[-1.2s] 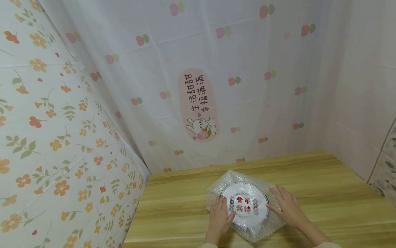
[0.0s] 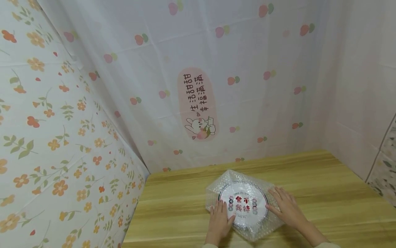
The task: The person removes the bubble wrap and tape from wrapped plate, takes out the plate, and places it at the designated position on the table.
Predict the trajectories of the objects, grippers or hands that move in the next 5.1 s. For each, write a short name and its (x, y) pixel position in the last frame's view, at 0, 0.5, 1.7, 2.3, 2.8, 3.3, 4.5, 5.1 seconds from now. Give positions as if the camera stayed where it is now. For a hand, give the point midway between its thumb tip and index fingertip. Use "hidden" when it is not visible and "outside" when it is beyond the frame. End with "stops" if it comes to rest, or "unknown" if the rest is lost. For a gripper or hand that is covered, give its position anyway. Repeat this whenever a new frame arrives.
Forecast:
right hand: (270, 199) (268, 202) (266, 208) (266, 210) (267, 213) (267, 213) (267, 214) (264, 213)

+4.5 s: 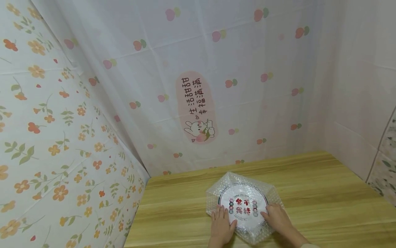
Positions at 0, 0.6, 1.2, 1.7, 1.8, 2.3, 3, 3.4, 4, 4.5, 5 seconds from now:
right hand: (268, 215) (264, 215) (262, 213) (262, 213) (262, 213) (261, 213) (259, 211) (258, 212) (256, 211) (257, 213) (258, 214)

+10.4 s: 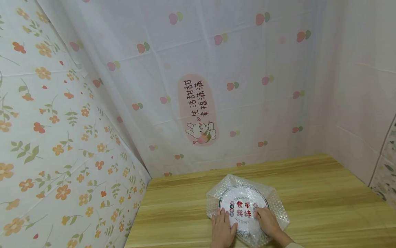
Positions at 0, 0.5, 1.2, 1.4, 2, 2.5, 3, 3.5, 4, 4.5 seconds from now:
right hand: (258, 218) (259, 219) (259, 219) (259, 219) (261, 219) (263, 219) (262, 219) (264, 220) stops

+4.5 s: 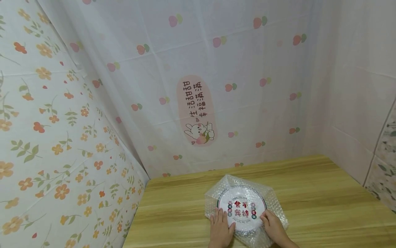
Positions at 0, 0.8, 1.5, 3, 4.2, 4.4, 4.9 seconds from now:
right hand: (264, 220) (265, 220) (265, 217) (269, 218) (272, 220) (273, 220) (275, 222)

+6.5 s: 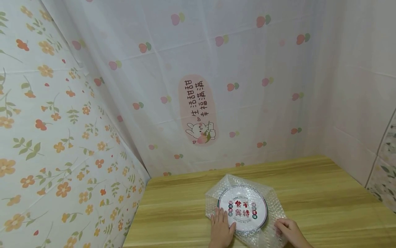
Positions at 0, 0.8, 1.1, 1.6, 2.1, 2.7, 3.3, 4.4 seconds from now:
right hand: (281, 228) (284, 233) (284, 234) (288, 240) (286, 244) outside outside outside

